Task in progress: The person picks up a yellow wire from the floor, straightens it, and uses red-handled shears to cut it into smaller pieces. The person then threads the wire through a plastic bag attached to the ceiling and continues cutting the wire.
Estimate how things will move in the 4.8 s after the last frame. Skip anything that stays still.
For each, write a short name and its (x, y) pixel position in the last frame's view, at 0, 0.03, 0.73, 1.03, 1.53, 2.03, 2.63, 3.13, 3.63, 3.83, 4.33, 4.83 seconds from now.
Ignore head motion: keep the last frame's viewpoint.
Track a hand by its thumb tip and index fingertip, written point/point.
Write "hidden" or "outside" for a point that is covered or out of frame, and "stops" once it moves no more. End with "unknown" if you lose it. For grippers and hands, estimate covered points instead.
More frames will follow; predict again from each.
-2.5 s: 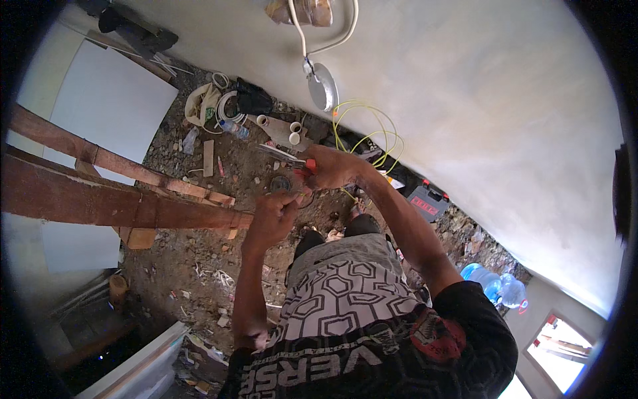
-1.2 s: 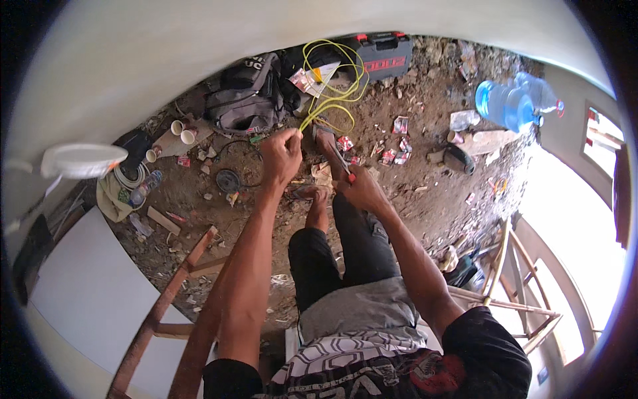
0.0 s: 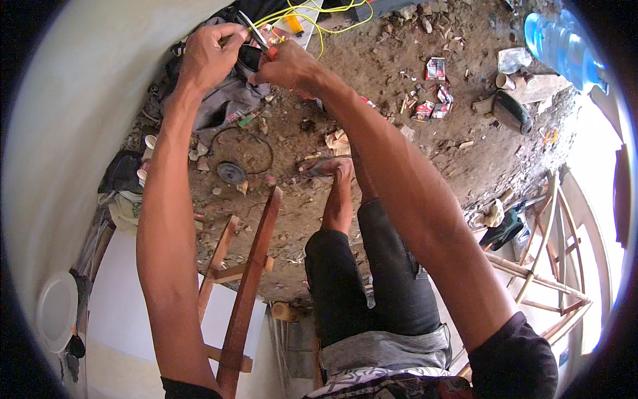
red-handled shears: (263, 43) (262, 41) (253, 26) (269, 82) (271, 341) outside hidden outside outside stops
long looped yellow wire: (307, 16) (307, 15) (324, 27) (352, 63) stops
short yellow wire strands: hidden hidden (230, 28) (203, 147) (239, 385) outside outside outside outside outside outside outside
left hand: (244, 32)/(243, 30) (244, 31)/(243, 28) (230, 30)/(232, 29) (198, 92)/(204, 82) (209, 380)/(208, 369) outside outside outside outside stops
right hand: (254, 80)/(267, 71) (252, 78)/(265, 67) (248, 54)/(264, 58) (252, 76)/(245, 106) (250, 359)/(240, 330) outside outside outside outside outside outside outside

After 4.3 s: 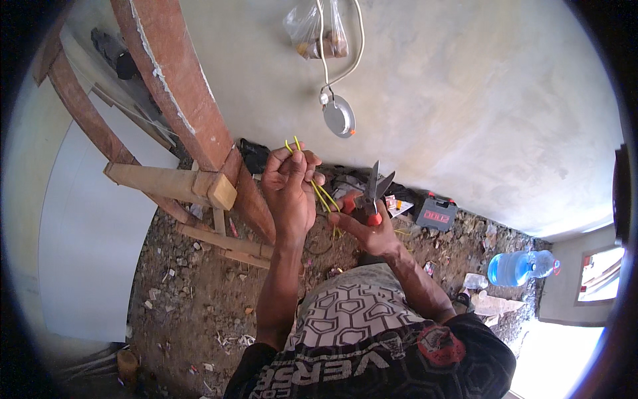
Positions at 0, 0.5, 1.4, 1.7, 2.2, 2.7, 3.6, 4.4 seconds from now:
red-handled shears: (370, 201) (363, 197) (355, 190) (352, 193) (355, 197) (354, 207) stops
short yellow wire strands: (316, 188) (317, 194) (313, 196) (316, 196) (315, 200) (311, 204) (309, 201) (310, 197)
left hand: (299, 154)/(301, 146) (297, 158)/(293, 144) (296, 159)/(292, 147) (299, 167)/(295, 146) (292, 160)/(294, 155) (292, 167)/(295, 153) (277, 165)/(279, 161) (292, 154)/(295, 146)
right hand: (333, 221)/(338, 212) (335, 228)/(333, 221) (333, 204)/(329, 209) (326, 216)/(327, 214) (325, 221)/(333, 214) (325, 239)/(327, 238) (321, 215)/(331, 209) (329, 226)/(334, 221)

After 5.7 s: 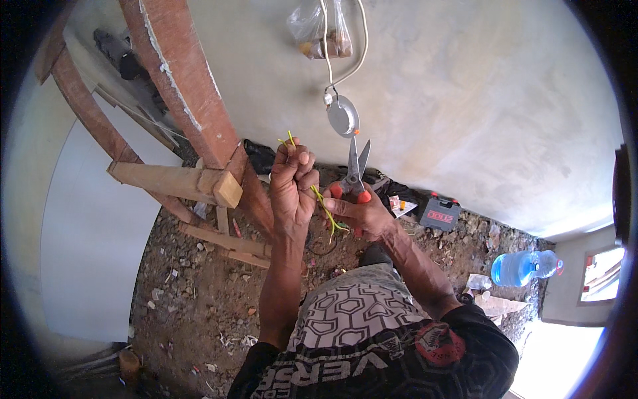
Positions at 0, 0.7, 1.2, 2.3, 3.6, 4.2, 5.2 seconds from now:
red-handled shears: (354, 182) (361, 195) (352, 190) (346, 207) (376, 194) (387, 195) (374, 192)
short yellow wire strands: (316, 192) (314, 190) (319, 197) (313, 186) (331, 186) (340, 182) (339, 195)
left hand: (292, 154)/(295, 142) (286, 150)/(290, 144) (303, 152)/(306, 147) (293, 148)/(295, 145) (314, 183)/(318, 168) (332, 168)/(330, 166) (330, 171)/(332, 169)
right hand: (326, 203)/(329, 203) (335, 208)/(337, 201) (327, 210)/(334, 205) (332, 213)/(341, 203) (357, 209)/(352, 211) (360, 207)/(360, 217) (351, 212)/(346, 207)

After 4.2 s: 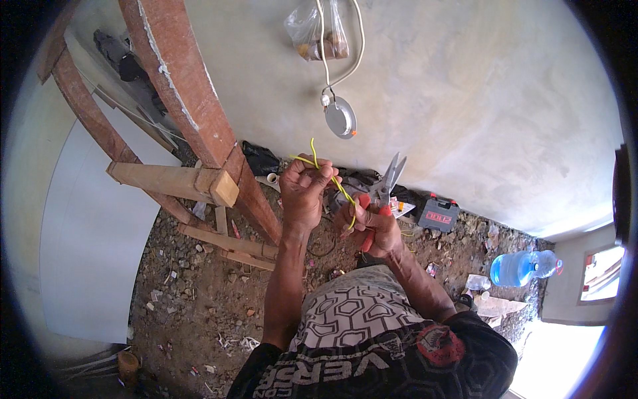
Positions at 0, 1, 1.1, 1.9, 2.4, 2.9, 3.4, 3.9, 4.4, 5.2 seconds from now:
red-handled shears: (382, 195) (369, 192) (367, 189) (352, 207) (367, 188) (359, 202) (368, 204) (372, 174) (367, 184) (359, 210)
short yellow wire strands: (335, 182) (334, 195) (334, 195) (326, 187) (327, 189) (324, 198) (333, 197) (335, 194) (333, 195) (326, 223)
left hand: (327, 168)/(325, 166) (325, 172)/(328, 170) (325, 172)/(328, 171) (316, 169)/(311, 175) (314, 167)/(312, 167) (314, 173)/(312, 174) (322, 174)/(325, 174) (334, 191)/(335, 198) (333, 196)/(331, 196) (327, 224)/(328, 217)
right hand: (356, 207)/(355, 217) (347, 212)/(342, 206) (347, 212)/(339, 204) (342, 213)/(352, 209) (354, 194)/(338, 205) (333, 223)/(334, 214) (342, 222)/(343, 220) (347, 183)/(349, 184) (347, 189)/(346, 182) (344, 216)/(344, 208)

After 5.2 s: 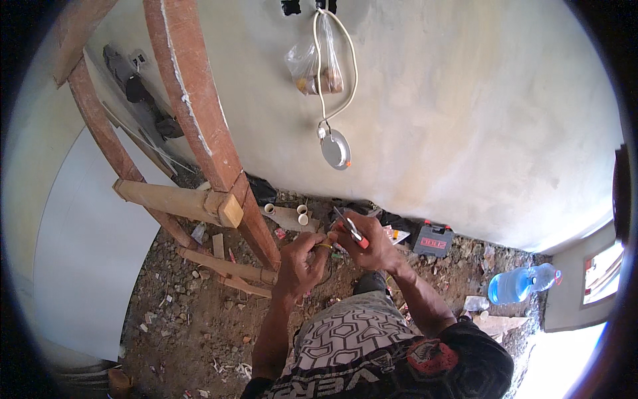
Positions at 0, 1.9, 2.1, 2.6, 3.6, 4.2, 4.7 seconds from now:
red-handled shears: (354, 232) (329, 235) (330, 235) (330, 232) (338, 223) stops
left hand: (324, 246)/(325, 239) (317, 240)/(315, 232) (318, 239)/(316, 231) (317, 235)/(317, 226) (320, 226)/(328, 228) (318, 226)/(324, 228) (324, 232)/(327, 226)
right hand: (340, 239)/(340, 231) (339, 248)/(334, 220) (342, 246)/(335, 219) (337, 244)/(332, 219) (348, 230)/(339, 203) (345, 235)/(337, 203) (342, 238)/(335, 207)

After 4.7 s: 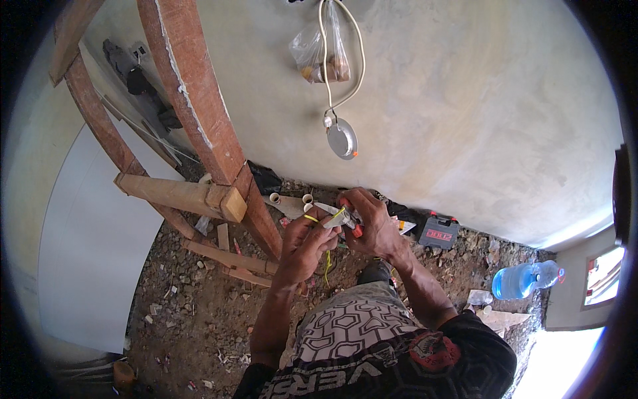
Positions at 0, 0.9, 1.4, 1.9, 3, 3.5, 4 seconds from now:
red-handled shears: (344, 217) (344, 218) (382, 210) (363, 203) (367, 220) (373, 205) (360, 201)
short yellow wire strands: (325, 237) (331, 229) (325, 244) (316, 239) (325, 223) (321, 233) (327, 225)
left hand: (330, 227)/(333, 220) (346, 219)/(325, 234) (323, 224)/(331, 227) (319, 224)/(324, 222) (325, 216)/(328, 214) (313, 214)/(317, 209) (326, 221)/(325, 223)
right hand: (348, 232)/(342, 200) (335, 232)/(331, 231) (352, 220)/(352, 219) (334, 221)/(338, 215) (350, 225)/(355, 217) (345, 218)/(344, 222) (339, 213)/(343, 216)

